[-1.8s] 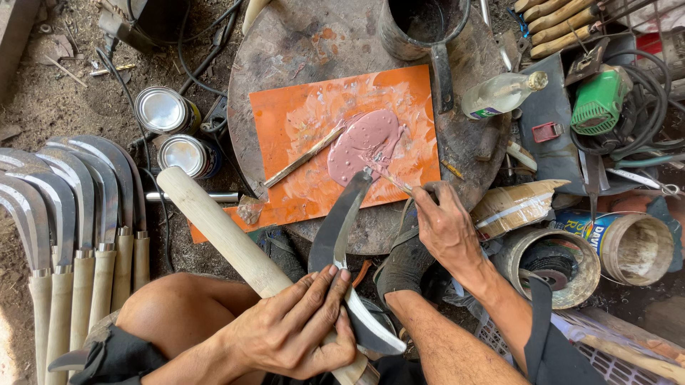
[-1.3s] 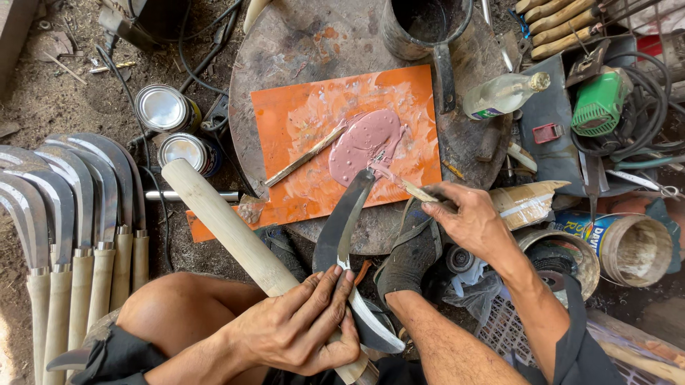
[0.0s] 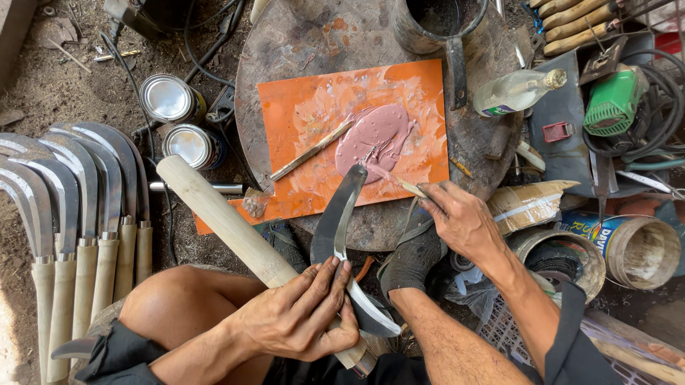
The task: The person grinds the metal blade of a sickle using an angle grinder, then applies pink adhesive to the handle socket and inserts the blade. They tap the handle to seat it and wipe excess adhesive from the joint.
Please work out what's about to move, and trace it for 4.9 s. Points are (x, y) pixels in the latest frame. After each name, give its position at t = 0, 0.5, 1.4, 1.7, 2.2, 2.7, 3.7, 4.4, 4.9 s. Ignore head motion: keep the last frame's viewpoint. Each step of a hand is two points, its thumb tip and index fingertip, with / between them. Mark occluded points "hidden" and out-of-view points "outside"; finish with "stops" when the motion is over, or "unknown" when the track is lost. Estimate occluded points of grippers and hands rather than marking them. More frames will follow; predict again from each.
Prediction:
curved steel sickle blade: (330, 247) (330, 250) (337, 257) (332, 255) (269, 209) (268, 208) (272, 204) outside hidden
wooden sickle handle with metal ferrule: (263, 263) (265, 265) (271, 268) (266, 275) (237, 248) (241, 246) (266, 251) (312, 306) (322, 299)
thin pink-tipped applicator stick: (412, 189) (414, 181) (420, 181) (435, 174) (436, 185) (428, 184) (451, 189) stops
left hand: (343, 310)/(335, 302) (345, 316)/(337, 304) (348, 325)/(341, 310) (338, 310)/(331, 312) (240, 203)/(225, 203) (243, 203)/(228, 196) (275, 206)/(266, 205) (330, 264)/(323, 233) (365, 312)/(347, 298)
right hand: (424, 204)/(422, 186) (426, 195)/(425, 178) (432, 193)/(430, 176) (442, 185)/(444, 170) (438, 195)/(449, 184) (441, 196)/(446, 182) (341, 216)/(319, 171) outside/(677, 228) unknown

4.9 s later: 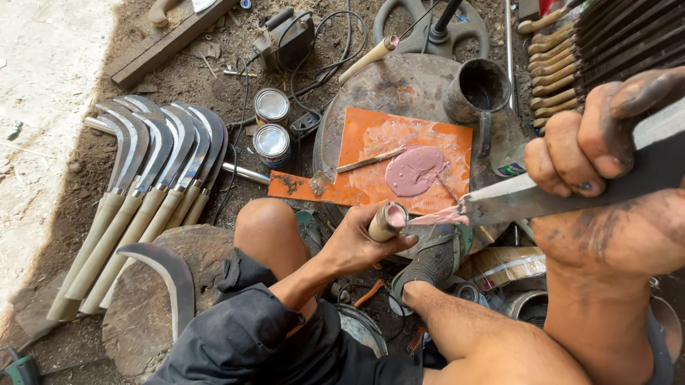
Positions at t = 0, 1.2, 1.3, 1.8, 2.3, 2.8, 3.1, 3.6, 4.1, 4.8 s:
curved steel sickle blade: (653, 160) (620, 113) (620, 113) (604, 102) (587, 105) (559, 98) (532, 88) (505, 59) (469, 97) (61, 161)
wooden sickle handle with metal ferrule: (380, 230) (389, 238) (389, 238) (393, 238) (395, 239) (395, 238) (393, 233) (388, 234) (381, 172) (219, 226)
left hand: (411, 241)/(397, 234) (419, 248)/(416, 232) (421, 248)/(418, 233) (422, 251)/(419, 233) (422, 250)/(418, 235) (422, 251)/(421, 237) (424, 249)/(422, 239) (429, 239)/(416, 233) (418, 179)/(425, 148) (242, 208)/(232, 206)
right hand: outside/(622, 144) (575, 152)/(506, 165) (575, 149)/(506, 165) (532, 152)/(483, 182) (509, 160)/(471, 198) (498, 155)/(465, 183) (490, 123)/(453, 162) (467, 74)/(454, 123) (363, 74)/(370, 135) (34, 204)/(120, 221)

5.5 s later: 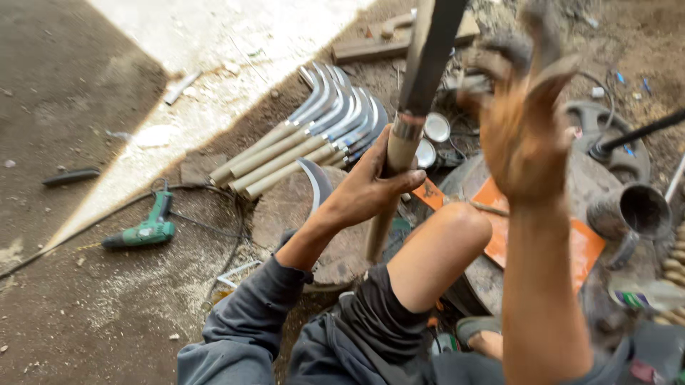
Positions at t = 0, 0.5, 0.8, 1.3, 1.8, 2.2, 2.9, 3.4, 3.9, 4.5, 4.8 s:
curved steel sickle blade: (439, 27) (375, 12) (371, 25) (411, 23) (420, 57) outside (450, 40) (458, 66) (473, 23) (455, 36) (448, 42)
wooden sickle handle with metal ferrule: (391, 187) (409, 209) (425, 209) (394, 209) (391, 202) (393, 212) hidden hidden (380, 193) (370, 218) (358, 211)
left hand: (425, 176)/(416, 134) (401, 113)/(409, 120) (384, 110)/(417, 120) (412, 131)/(429, 137) outside outside unknown
right hand: (557, 91)/(520, 37) (391, 227)/(395, 230) (423, 220)/(406, 239) (366, 237)/(384, 213) (366, 209)/(382, 195) (371, 194)/(387, 197) (396, 181)/(401, 184) (366, 186)/(369, 181) (363, 190)/(367, 190) (368, 191)/(367, 194) (361, 186)/(360, 182)

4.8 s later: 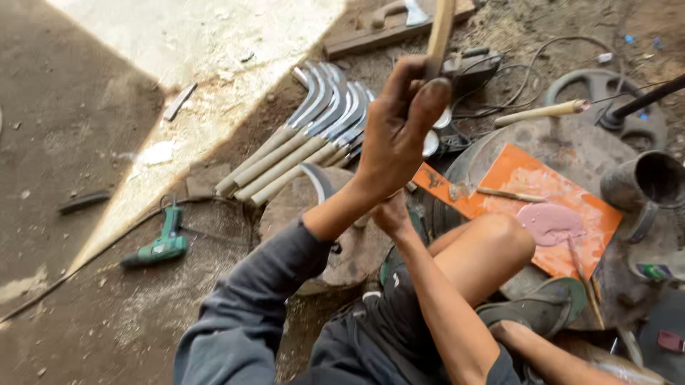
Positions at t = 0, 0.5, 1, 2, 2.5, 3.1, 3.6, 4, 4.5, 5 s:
curved steel sickle blade: (439, 43) (418, 17) (381, 28) (345, 51) (338, 45) (467, 40) (446, 43) (433, 45) (554, 34) (509, 81)
wooden sickle handle with metal ferrule: (364, 218) (383, 191) (408, 258) (400, 276) (394, 271) (390, 170) (373, 185) (382, 194) (455, 124) (386, 198)
left hand: (438, 95)/(441, 92) (403, 40)/(423, 32) (357, 43)/(370, 41) (368, 56)/(364, 68) (359, 45)/(361, 60) (402, 41)/(404, 43) (397, 112)/(394, 112) (362, 106)/(375, 102) (305, 169)/(314, 167) (312, 183)/(320, 181)
right hand: (365, 192)/(363, 189) (359, 194)/(373, 188) (402, 225)/(381, 220) (391, 253)/(369, 249) (383, 258)/(378, 263) (360, 140)/(382, 136) (360, 185)/(370, 178) (361, 183)/(374, 178) (435, 104)/(453, 111) (369, 181)/(384, 180)

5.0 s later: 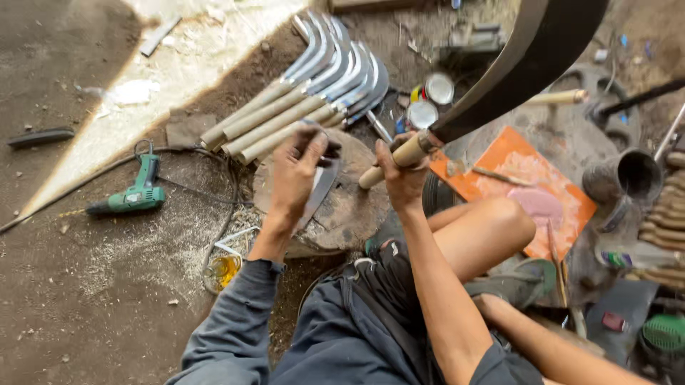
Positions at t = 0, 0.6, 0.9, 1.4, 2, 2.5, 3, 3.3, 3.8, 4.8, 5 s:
curved steel sickle blade: (541, 48) outside outside (452, 0) (440, 16) (420, 13) (485, 8) (441, 1) (436, 3) (453, 50) (457, 23)
wooden sickle handle with metal ferrule: (396, 160) (402, 154) (445, 171) (449, 177) (435, 179) (408, 182) (434, 207) (416, 223) (415, 225) (414, 127) (436, 85)
left hand: (326, 136)/(333, 135) (426, 148)/(425, 115) (443, 84)/(447, 90) (440, 95)/(450, 98) (417, 94)/(443, 106) (386, 89)/(415, 111) (401, 27)/(437, 48) outside outside outside outside
right hand: (381, 141)/(396, 142) (381, 162)/(384, 153) (425, 182)/(425, 174) (440, 183)/(431, 181) (423, 195)/(423, 196) (406, 202)/(400, 207) (404, 220)/(413, 213) (390, 236)/(398, 231) (388, 241)/(392, 229) (389, 101)/(398, 110) (414, 65)/(424, 71)

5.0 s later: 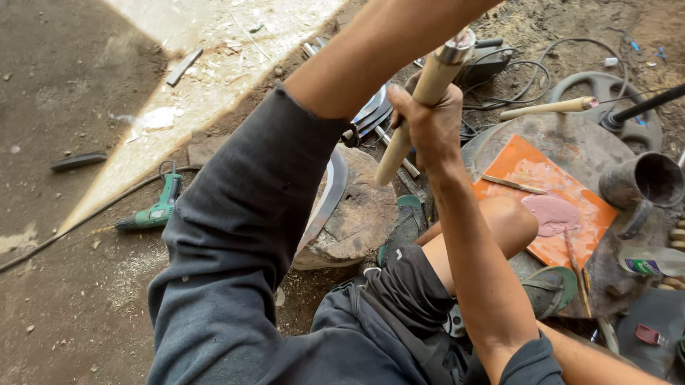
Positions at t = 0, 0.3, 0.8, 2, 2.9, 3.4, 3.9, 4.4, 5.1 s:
curved steel sickle blade: (429, 55) (430, 18) outside outside outside outside (419, 79) (432, 21) (443, 26)
wooden sickle handle with metal ferrule: (417, 112) (382, 164) (394, 167) (468, 210) (462, 208) (400, 232) (398, 198) (387, 188) (401, 194)
left hand: (475, 0)/outside (440, 62)/(444, 49) outside (446, 93)/(482, 94) (448, 102)/(452, 96) outside outside (473, 12)/outside outside
right hand: (394, 97)/(405, 101) (362, 159)/(370, 153) (365, 187)/(378, 182) (467, 206)/(445, 187) (447, 224)/(438, 204) (381, 270)/(375, 235) (374, 155)/(387, 167) (369, 159)/(377, 168) (376, 180)/(388, 173)

